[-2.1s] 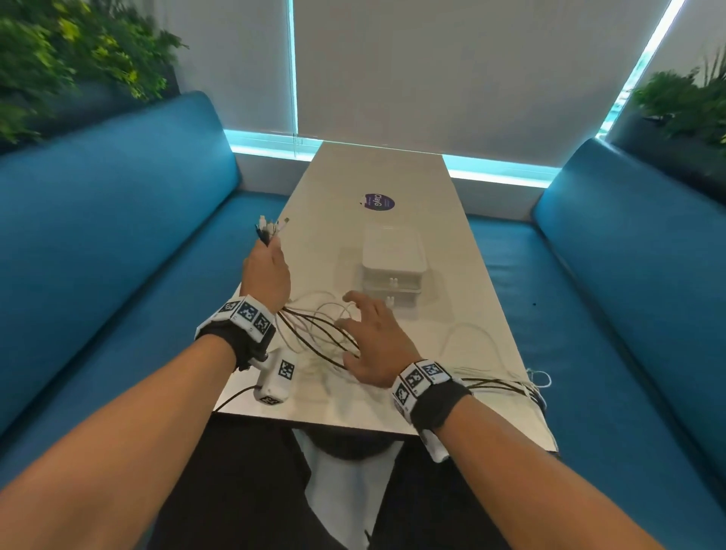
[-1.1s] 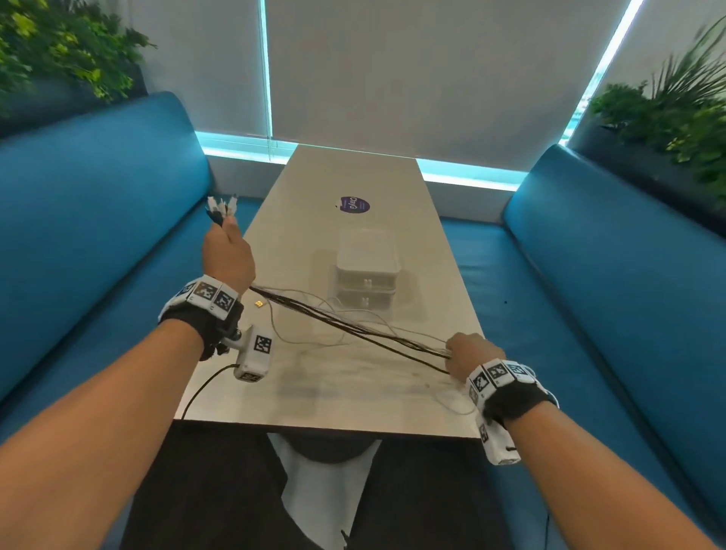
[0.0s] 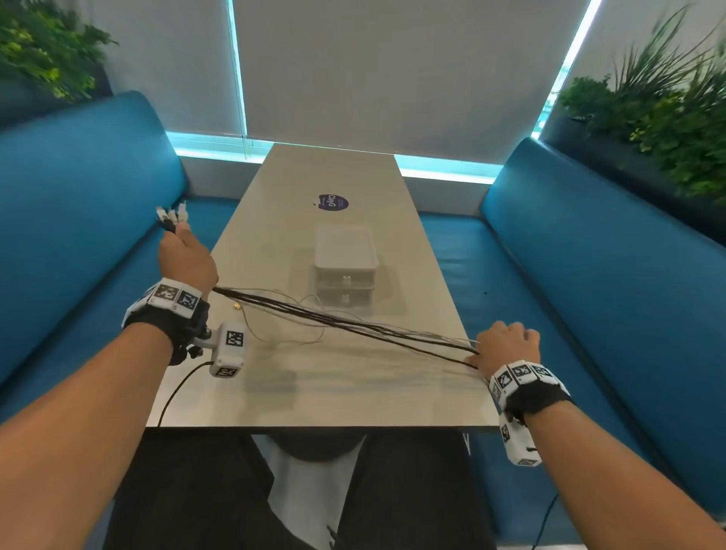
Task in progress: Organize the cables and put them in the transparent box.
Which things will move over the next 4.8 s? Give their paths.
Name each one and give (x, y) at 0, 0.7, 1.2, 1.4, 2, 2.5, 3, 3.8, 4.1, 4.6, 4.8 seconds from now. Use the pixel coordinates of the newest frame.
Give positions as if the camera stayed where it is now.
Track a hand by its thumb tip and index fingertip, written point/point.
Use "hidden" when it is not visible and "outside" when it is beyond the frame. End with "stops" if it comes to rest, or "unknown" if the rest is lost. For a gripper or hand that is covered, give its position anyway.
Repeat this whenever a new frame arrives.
bundle of black and white cables: (346, 324) (294, 350) (308, 327) (334, 328) (350, 322) (346, 344) (352, 353) stops
left hand: (178, 222)/(193, 243) (201, 238)/(211, 255) (171, 218)/(188, 238) (181, 230)/(193, 249) (147, 221)/(160, 237) (136, 222)/(147, 239) (154, 220)/(163, 237) (179, 224)/(188, 243) (182, 223)/(190, 241) (183, 221)/(194, 240) (198, 211)/(209, 232)
right hand: (461, 356)/(485, 355) (291, 363)/(299, 304) (389, 362)/(395, 362) (448, 352)/(449, 357) (503, 367)/(521, 357) (523, 403)/(529, 396) (507, 402)/(516, 369) (499, 374)/(495, 374) (483, 383)/(493, 384) (536, 385)/(532, 381) (491, 386)/(513, 364)

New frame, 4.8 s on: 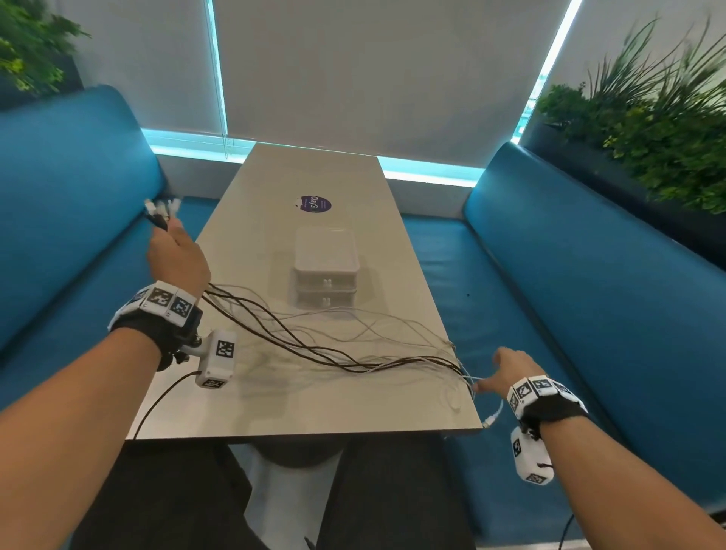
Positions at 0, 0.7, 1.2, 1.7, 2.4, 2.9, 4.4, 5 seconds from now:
bundle of black and white cables: (335, 358) (284, 306) (295, 288) (314, 286) (347, 309) (346, 320) (348, 326) (349, 326)
left hand: (169, 213)/(182, 235) (255, 223)/(266, 228) (219, 191)/(224, 210) (138, 175)/(165, 184) (167, 191)/(190, 205) (153, 193)/(163, 205) (138, 199)/(154, 213) (144, 201)/(158, 213)
right hand: (472, 389)/(494, 366) (272, 321)/(285, 278) (306, 311)/(318, 313) (411, 339)/(440, 347) (497, 383)/(503, 383) (510, 399)/(512, 403) (497, 393)/(503, 415) (515, 409)/(528, 398)

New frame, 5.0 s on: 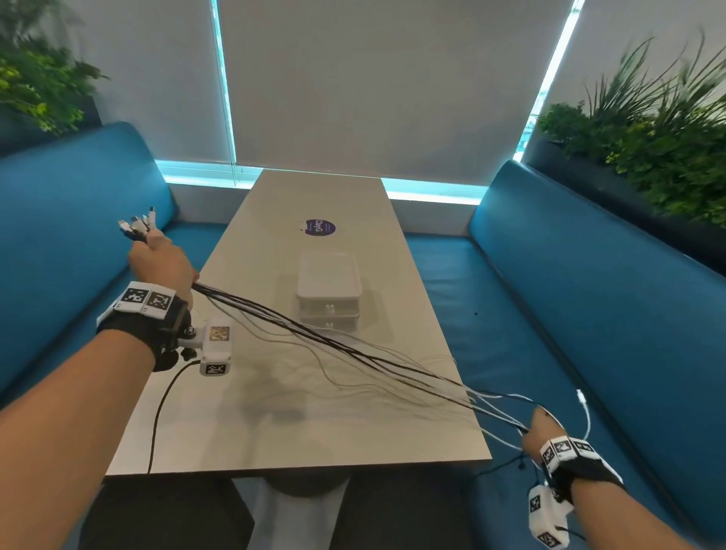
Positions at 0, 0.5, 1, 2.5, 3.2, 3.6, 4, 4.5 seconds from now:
bundle of black and white cables: (352, 353) (348, 360) (354, 359) (347, 364) (339, 377) (339, 375) (331, 367) (290, 335)
left hand: (150, 234)/(164, 245) (153, 239)/(168, 249) (134, 231)/(146, 241) (131, 237)/(148, 251) (147, 243)/(161, 254) (150, 237)/(165, 252) (232, 237)/(243, 253) (223, 271)/(239, 278)
right hand: (526, 436)/(540, 424) (504, 445)/(532, 449) (510, 430)/(519, 433) (499, 457)/(536, 455) (528, 433)/(502, 390) (514, 434)/(515, 443) (386, 353)/(396, 331) (294, 346)/(306, 359)

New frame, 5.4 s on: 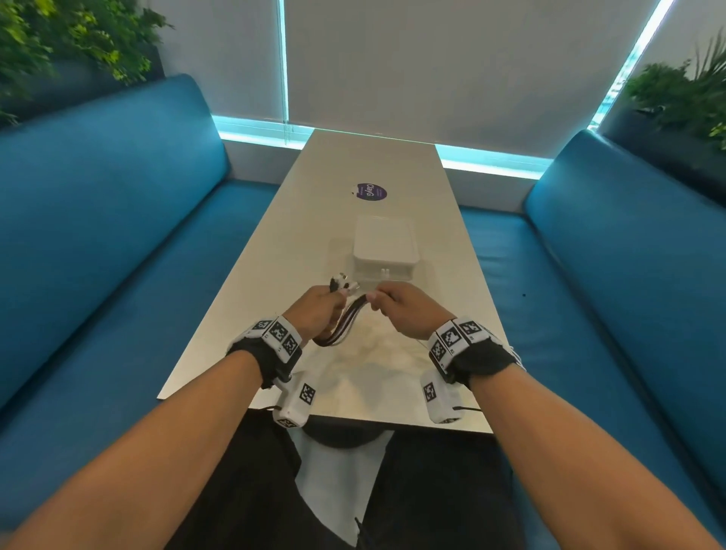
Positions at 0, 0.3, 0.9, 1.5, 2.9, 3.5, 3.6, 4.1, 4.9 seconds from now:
bundle of black and white cables: (345, 318) (352, 316) (364, 289) (361, 282) (343, 277) (330, 301) (334, 293) (341, 326) (366, 332)
left hand: (345, 291)/(339, 304) (363, 286)/(367, 309) (361, 296)/(361, 307) (344, 274)/(334, 287) (357, 257)/(366, 286) (324, 240)/(325, 261) (325, 236)/(332, 260) (359, 278)/(343, 305) (363, 339)/(349, 342)
right hand: (370, 292)/(376, 310) (370, 285)/(374, 304) (372, 288)/(375, 303) (378, 299)/(389, 315) (340, 306)/(341, 305) (364, 327)/(380, 351) (368, 325)/(377, 346) (362, 337)/(375, 347) (382, 334)/(395, 338)

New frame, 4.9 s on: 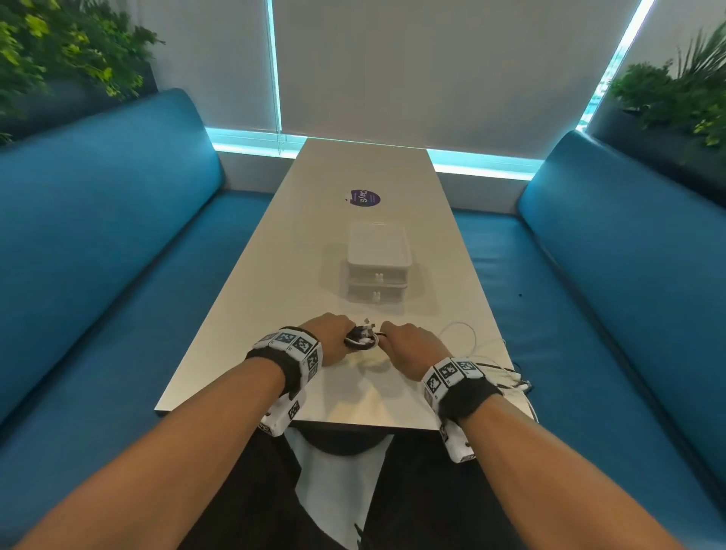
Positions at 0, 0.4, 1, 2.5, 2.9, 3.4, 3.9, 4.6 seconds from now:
bundle of black and white cables: (362, 337) (366, 335) (352, 302) (337, 298) (332, 292) (324, 288) (316, 288) (323, 297)
left hand: (359, 344)/(345, 347) (356, 342)/(352, 340) (343, 305)/(332, 314) (337, 257)/(344, 271) (325, 253)/(331, 269) (314, 248)/(317, 266) (294, 238)/(299, 256) (322, 237)/(323, 258)
right hand: (378, 338)/(390, 342) (379, 340)/(385, 343) (381, 325)/(391, 332) (368, 342)/(369, 338) (379, 336)/(382, 345) (408, 350)/(415, 354) (434, 352)/(438, 350) (407, 345)/(419, 289)

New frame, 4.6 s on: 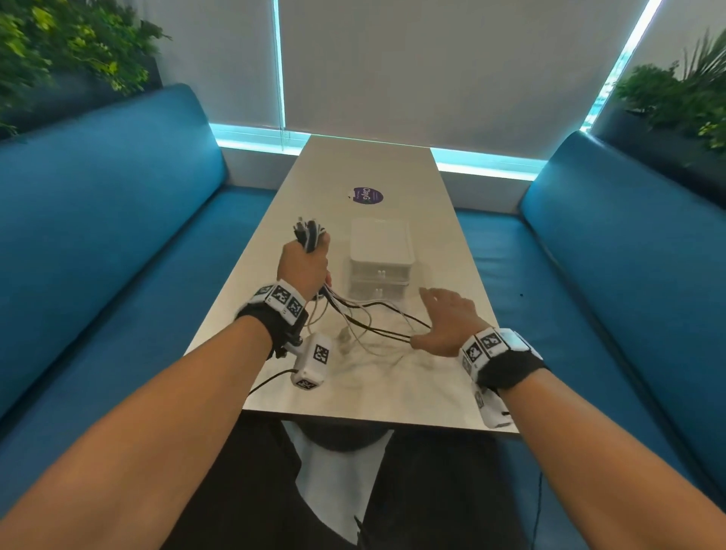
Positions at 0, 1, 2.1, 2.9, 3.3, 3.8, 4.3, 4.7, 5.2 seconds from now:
bundle of black and white cables: (326, 293) (327, 293) (365, 309) (374, 311) (369, 306) (376, 312) (360, 294) (366, 292) (369, 303)
left hand: (326, 233)/(326, 254) (331, 238)/(328, 262) (366, 336)/(360, 328) (360, 321)/(371, 315) (353, 330)/(364, 325) (373, 336)/(376, 328) (363, 294)/(351, 304) (380, 283)/(373, 293) (400, 301)/(382, 303)
right hand: (408, 342)/(421, 287) (356, 329)/(368, 342) (365, 325)/(365, 323) (367, 327)/(371, 322) (376, 329)/(387, 316) (376, 326)/(381, 323) (397, 326)/(402, 330) (380, 315)/(379, 311) (376, 333)/(370, 330)

